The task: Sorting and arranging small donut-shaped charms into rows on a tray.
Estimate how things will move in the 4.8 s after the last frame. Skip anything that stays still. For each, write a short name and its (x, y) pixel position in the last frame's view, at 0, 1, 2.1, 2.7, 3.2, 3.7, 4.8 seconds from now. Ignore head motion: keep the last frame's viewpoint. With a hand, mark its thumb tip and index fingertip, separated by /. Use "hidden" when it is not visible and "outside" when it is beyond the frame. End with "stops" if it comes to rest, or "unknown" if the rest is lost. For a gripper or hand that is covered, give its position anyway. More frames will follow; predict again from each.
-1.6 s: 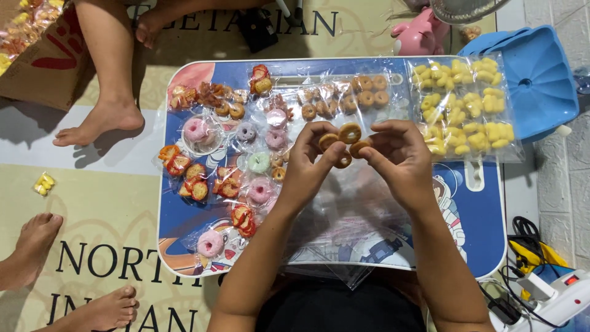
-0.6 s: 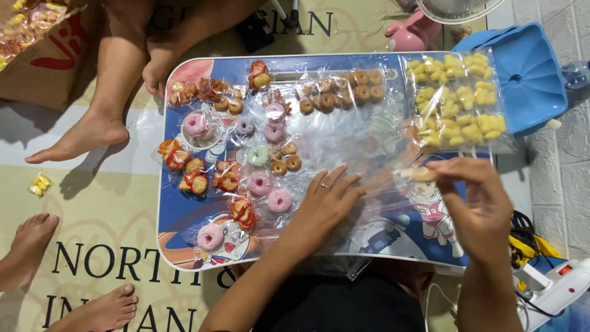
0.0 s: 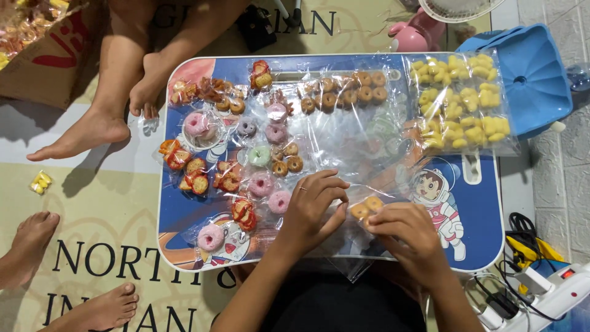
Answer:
small packet of four brown donuts: (367, 211) (330, 148) (322, 126) stops
small packet of four brown donuts: (287, 159) (287, 159) (287, 159) (287, 159) (294, 161) (272, 128) (352, 122)
left hand: (345, 204)/(345, 200) (349, 206)/(349, 203) (350, 207)/(349, 203) (249, 191)/(232, 181) (290, 172)/(288, 157) (261, 134)/(262, 131) (347, 119)/(342, 111)
right hand: (374, 235)/(371, 229) (339, 188)/(332, 168) (351, 206)/(337, 172) (334, 208)/(328, 181) (334, 208)/(326, 182) (338, 254)/(322, 237) (366, 117)/(367, 113)

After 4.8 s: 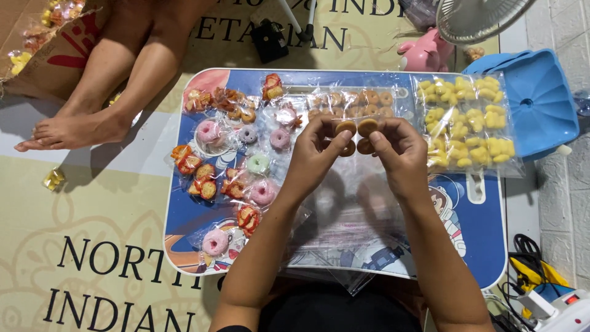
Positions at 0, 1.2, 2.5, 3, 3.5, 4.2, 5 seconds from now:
small packet of four brown donuts: (356, 137) (357, 139) (362, 134) (469, 113) (372, 263) (364, 203) (362, 184)
left hand: (351, 134)/(346, 126) (349, 132)/(346, 125) (356, 141)/(345, 127) (379, 196)/(372, 165) (349, 214)/(348, 211) (356, 216)/(356, 207) (354, 217)/(353, 214)
right hand: (370, 133)/(371, 129) (369, 133)/(370, 128) (379, 128)/(384, 120) (474, 126)/(505, 110) (385, 261)/(372, 259) (349, 256)/(344, 225) (350, 236)/(346, 212)

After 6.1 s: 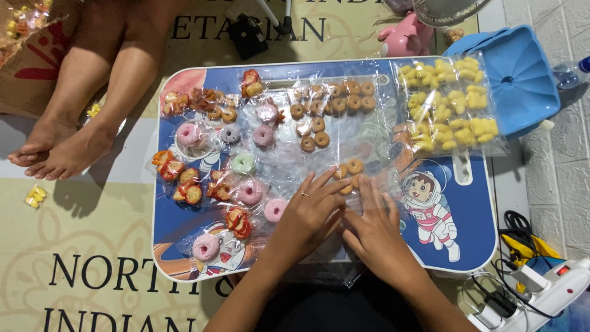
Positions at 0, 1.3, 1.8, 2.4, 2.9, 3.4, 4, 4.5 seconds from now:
small packet of four brown donuts: (349, 175) (327, 137) (325, 131) (329, 131) stops
left hand: (344, 211)/(343, 207) (349, 210)/(345, 208) (344, 208)/(343, 207) (349, 209)/(346, 207) (349, 210)/(346, 207) (291, 206)/(285, 186) (222, 117)/(226, 105) (232, 117)/(231, 102)
right hand: (344, 232)/(337, 208) (329, 186)/(322, 158) (329, 177)/(328, 150) (317, 171)/(336, 132) (335, 171)/(333, 142) (319, 217)/(323, 179) stops

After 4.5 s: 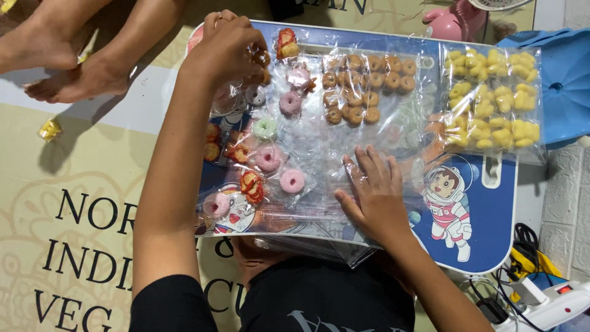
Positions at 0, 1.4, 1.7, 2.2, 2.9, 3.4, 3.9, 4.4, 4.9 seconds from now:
small packet of four brown donuts: (260, 66) (387, 111) (381, 112) (383, 110) (383, 109) (384, 107) (380, 115) (382, 120) (387, 117)
left hand: (260, 76)/(262, 60) (379, 123)/(374, 106) (375, 114)/(368, 106) (364, 106)/(359, 103) (364, 106)/(362, 105) (366, 108)/(363, 107) (371, 115)/(368, 103) (371, 113)/(368, 111) (377, 121)/(368, 108)
right hand: (337, 193)/(346, 158) (403, 132)/(419, 98) (410, 113)/(417, 101) (404, 114)/(416, 98) (406, 113)/(418, 99) (406, 112)/(418, 99) (402, 116)/(415, 98) (395, 117)/(406, 100) (405, 112)/(409, 99)

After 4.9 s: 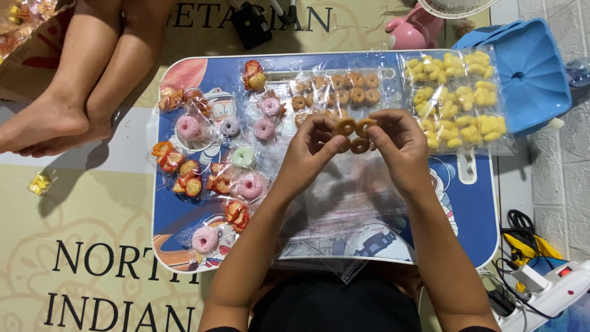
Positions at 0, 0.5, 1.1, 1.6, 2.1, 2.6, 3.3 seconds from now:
small packet of four brown donuts: (354, 135) (350, 126) (350, 124) (351, 123) (353, 124) (359, 124) (400, 198)
left hand: (344, 141)/(336, 129) (335, 132)/(327, 123) (326, 125)/(323, 121) (328, 125)/(322, 124) (331, 126)/(325, 122) (340, 136)/(328, 121) (334, 206)/(372, 179)
right hand: (371, 127)/(373, 115) (377, 126)/(381, 120) (380, 122)/(381, 120) (363, 134)/(377, 114) (367, 131)/(377, 110) (370, 133)/(380, 107) (414, 214)/(412, 202)

